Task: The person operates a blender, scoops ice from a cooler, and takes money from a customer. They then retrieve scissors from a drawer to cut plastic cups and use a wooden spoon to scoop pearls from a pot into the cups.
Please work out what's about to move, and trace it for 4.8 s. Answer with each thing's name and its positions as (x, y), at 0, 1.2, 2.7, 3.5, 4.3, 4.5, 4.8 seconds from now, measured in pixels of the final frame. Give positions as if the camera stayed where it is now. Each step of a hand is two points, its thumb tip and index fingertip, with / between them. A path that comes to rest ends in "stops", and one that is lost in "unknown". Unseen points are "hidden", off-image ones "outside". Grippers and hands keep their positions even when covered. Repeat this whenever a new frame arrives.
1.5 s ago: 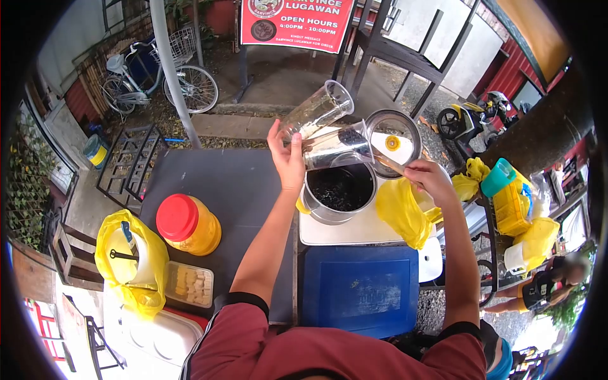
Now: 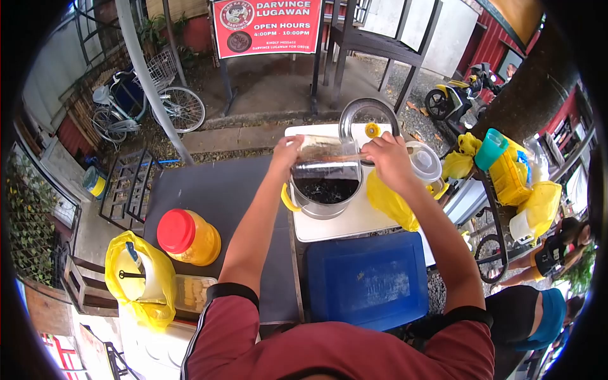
clear plastic cup: (328, 161) (312, 146) (317, 135) (321, 130) (313, 136) (314, 141) (297, 143)
clear plastic cup: (325, 146) (315, 102) (332, 100) (331, 92) (320, 95) (322, 96) (298, 101)
wooden spoon: (348, 157) (345, 161) (351, 143) (354, 142) (372, 164) (372, 169) (360, 180)
left hand: (302, 135)/(297, 138) (289, 105)/(282, 93) (305, 90)/(299, 77) (317, 81)/(302, 69) (299, 93)/(285, 75) (296, 99)/(283, 80) (266, 110)/(254, 97)
right hand: (371, 155)/(368, 154) (360, 168)/(364, 162) (366, 156)/(366, 153) (380, 160)/(378, 159) (398, 179)/(394, 176) (399, 181)/(395, 180) (383, 186)/(381, 184)

